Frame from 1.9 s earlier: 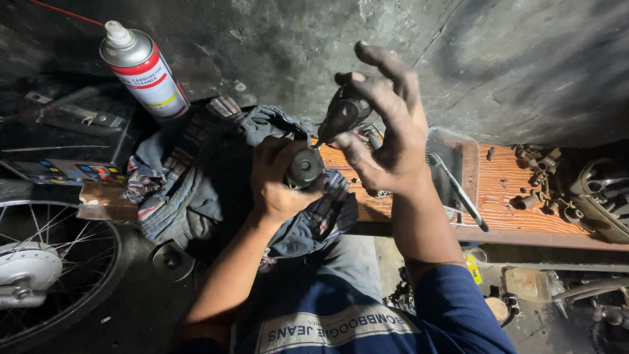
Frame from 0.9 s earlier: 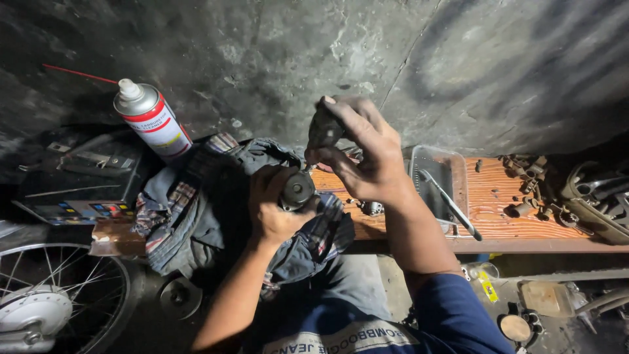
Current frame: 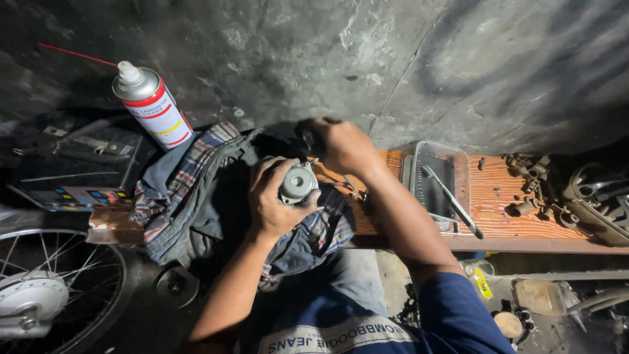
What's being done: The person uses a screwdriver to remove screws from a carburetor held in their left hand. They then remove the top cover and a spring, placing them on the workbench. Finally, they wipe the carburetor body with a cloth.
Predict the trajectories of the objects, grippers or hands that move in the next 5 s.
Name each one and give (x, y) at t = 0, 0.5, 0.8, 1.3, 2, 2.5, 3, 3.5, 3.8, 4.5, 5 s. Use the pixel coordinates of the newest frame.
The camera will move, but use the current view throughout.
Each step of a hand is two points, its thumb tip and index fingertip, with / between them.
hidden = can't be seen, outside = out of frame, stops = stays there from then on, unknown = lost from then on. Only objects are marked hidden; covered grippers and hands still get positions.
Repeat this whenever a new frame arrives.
red-handled screwdriver: (313, 146) (331, 163) stops
metal carburetor body: (295, 191) (294, 189) (295, 191) (292, 189) (289, 186) (291, 187) (293, 187) (292, 183) (289, 178) (282, 173) (274, 161)
round metal carburetor top cover: (298, 182) (296, 181) (298, 181) (293, 181) (289, 177) (291, 178) (297, 179) (322, 167) (331, 208) (333, 213) (333, 213)
small cover screw: (310, 164) (308, 164) (307, 166) (308, 164) hidden hidden hidden (357, 173) stops
left hand: (319, 189)/(297, 162) (318, 190)/(297, 162) (319, 190)/(296, 160) (315, 191)/(295, 160) (311, 189)/(287, 159) (316, 192)/(289, 160) (318, 193)/(288, 156) (321, 189)/(284, 154) (314, 189)/(278, 151) (308, 179)/(273, 148) (292, 167)/(259, 139)
right hand: (316, 153)/(313, 131) (315, 140)/(315, 128) (302, 166)/(304, 152) (304, 167)/(306, 158) (351, 175)/(351, 172) (361, 181)/(363, 180) (296, 201)/(300, 162) (314, 186)/(327, 146) (328, 227)/(342, 206) (364, 236)/(359, 191) (421, 171)/(422, 160)

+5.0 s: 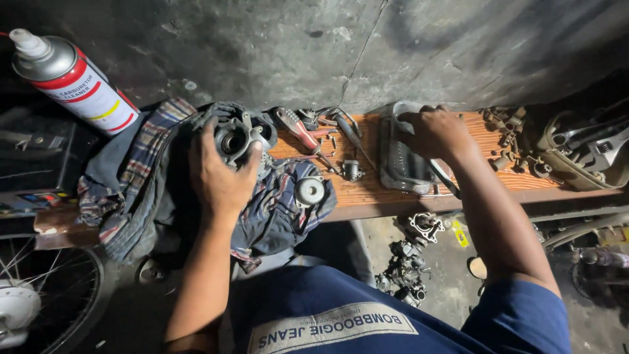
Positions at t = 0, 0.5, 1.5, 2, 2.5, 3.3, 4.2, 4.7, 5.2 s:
metal carburetor body: (239, 141) (229, 149) (225, 167) stops
round metal carburetor top cover: (310, 191) (310, 191) (310, 191) (310, 191) hidden hidden (334, 154) stops
long coil spring: hidden hidden (461, 131) (485, 148) (389, 141) (288, 182) (293, 179) (296, 177) (299, 204)
left hand: (259, 146)/(217, 118) (244, 157)/(204, 125) (391, 159)/(393, 127) (421, 162)/(429, 145) (342, 166)/(344, 148) (296, 199)/(281, 179) (301, 199)/(288, 180) (299, 205)/(287, 184) (303, 218)/(298, 203)
right hand: (399, 136)/(399, 124) (402, 131)/(401, 122) (454, 137)/(460, 131) (471, 151)/(491, 137) (383, 143)/(389, 130) (312, 220)/(307, 180) (335, 195)/(337, 173) (330, 194)/(326, 191) (302, 197)/(311, 172)

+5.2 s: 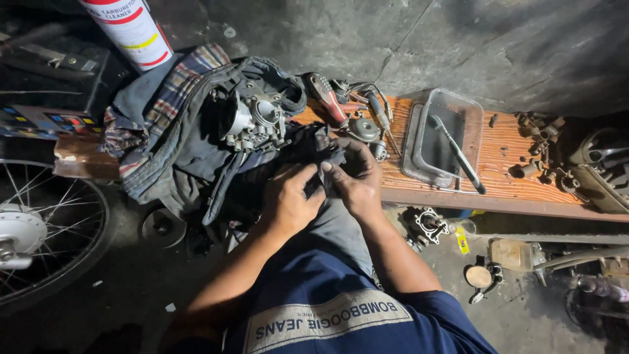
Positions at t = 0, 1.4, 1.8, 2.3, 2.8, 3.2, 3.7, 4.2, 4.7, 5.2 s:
long coil spring: (321, 171) hidden (313, 160) (310, 164) (303, 160) (289, 155) (192, 145) (267, 115) (254, 83) (278, 55)
left hand: (323, 186)/(320, 170) (317, 195)/(311, 180) (312, 183)/(308, 167) (314, 174)/(317, 164) (319, 165)/(313, 156) (309, 161)/(305, 154) (228, 147)/(217, 138) (271, 137)/(267, 122) (241, 151)/(214, 122) (252, 141)/(229, 95)
right hand: (325, 165)/(339, 141) (323, 163)/(332, 148) (343, 155)/(341, 142) (325, 171)/(329, 162) (321, 177)/(328, 161) (326, 177)/(333, 162) (339, 174)/(346, 148) (276, 132)/(275, 107) (251, 99)/(257, 77) (276, 74)/(288, 34)

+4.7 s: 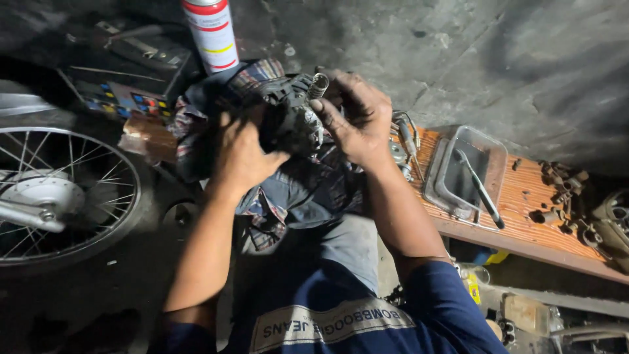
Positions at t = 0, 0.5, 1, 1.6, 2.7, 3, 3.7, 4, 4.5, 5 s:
metal carburetor body: (293, 126) (304, 118) (335, 117) (341, 113) (339, 115) (341, 113) (339, 116) stops
round metal carburetor top cover: (397, 152) (397, 152) (397, 152) (397, 152) (397, 152) (394, 144) (426, 108) (410, 91) (407, 83) (410, 83)
long coil spring: (318, 86) (341, 68) (384, 63) (375, 74) (350, 101) (349, 101) (349, 102) (351, 106) stops
left hand: (285, 148)/(269, 119) (295, 142)/(285, 100) (333, 139)/(325, 104) (337, 136)/(329, 103) (336, 137)/(331, 103) stops
right hand: (313, 98)/(322, 81) (335, 83)/(352, 53) (376, 78)/(397, 50) (369, 86)/(386, 64) (402, 98)/(426, 63) (397, 143)/(404, 124) (444, 112)/(437, 87) (426, 107)/(419, 71) (423, 102)/(416, 58) (434, 99)/(417, 57)

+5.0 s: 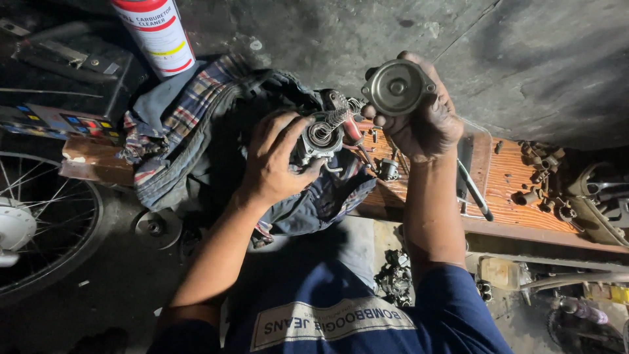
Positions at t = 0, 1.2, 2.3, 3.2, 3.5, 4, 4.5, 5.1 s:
round metal carburetor top cover: (397, 88) (364, 102) (331, 133) (329, 134) (332, 133) (327, 131) (328, 133) (324, 136)
left hand: (321, 155)/(308, 118) (329, 153)/(317, 118) (321, 154)/(310, 115) (323, 152)/(316, 117) (323, 153)/(329, 124) (318, 153)/(329, 126) (319, 157)/(331, 130) (317, 159)/(324, 130)
right hand: (427, 109)/(405, 59) (358, 143)/(369, 86) (332, 155)/(338, 127) (319, 152)/(334, 125) (323, 152)/(337, 123) (328, 153)/(342, 108) (333, 157)/(353, 111) (332, 158)/(342, 121)

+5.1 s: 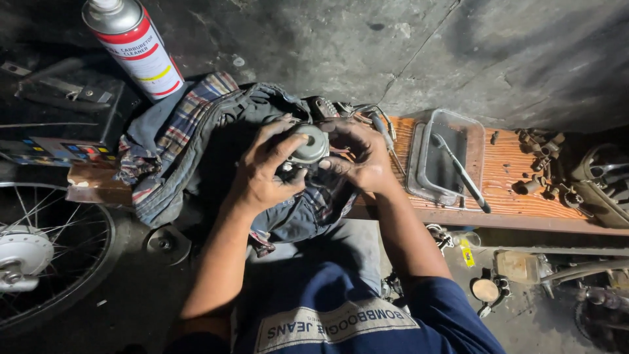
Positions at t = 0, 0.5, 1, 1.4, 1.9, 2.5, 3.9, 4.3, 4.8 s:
metal carburetor body: (303, 157) (301, 157) (310, 157) (315, 157) (313, 162) (319, 169) (317, 161) (314, 158) (311, 157)
round metal carburetor top cover: (309, 144) (307, 143) (313, 144) (317, 145) (317, 152) (325, 159) (322, 151) (320, 148) (317, 147)
small cover screw: hidden hidden (369, 137) (369, 137) (359, 142) (344, 150) (338, 141) (336, 137) (335, 134)
left hand: (304, 167)/(306, 138) (324, 164)/(309, 141) (329, 163)/(311, 145) (332, 166)/(312, 145) (332, 168)/(315, 152) (338, 165)/(326, 157) (337, 164)/(321, 149) (334, 165)/(316, 147) (332, 166)/(315, 146)
right hand: (318, 164)/(324, 127) (316, 160)/(323, 128) (381, 132)/(388, 116) (372, 174)/(376, 164) (366, 184)/(358, 159) (340, 152)/(346, 145) (337, 143)/(341, 139) (330, 142)/(335, 136) (329, 144)/(333, 128)

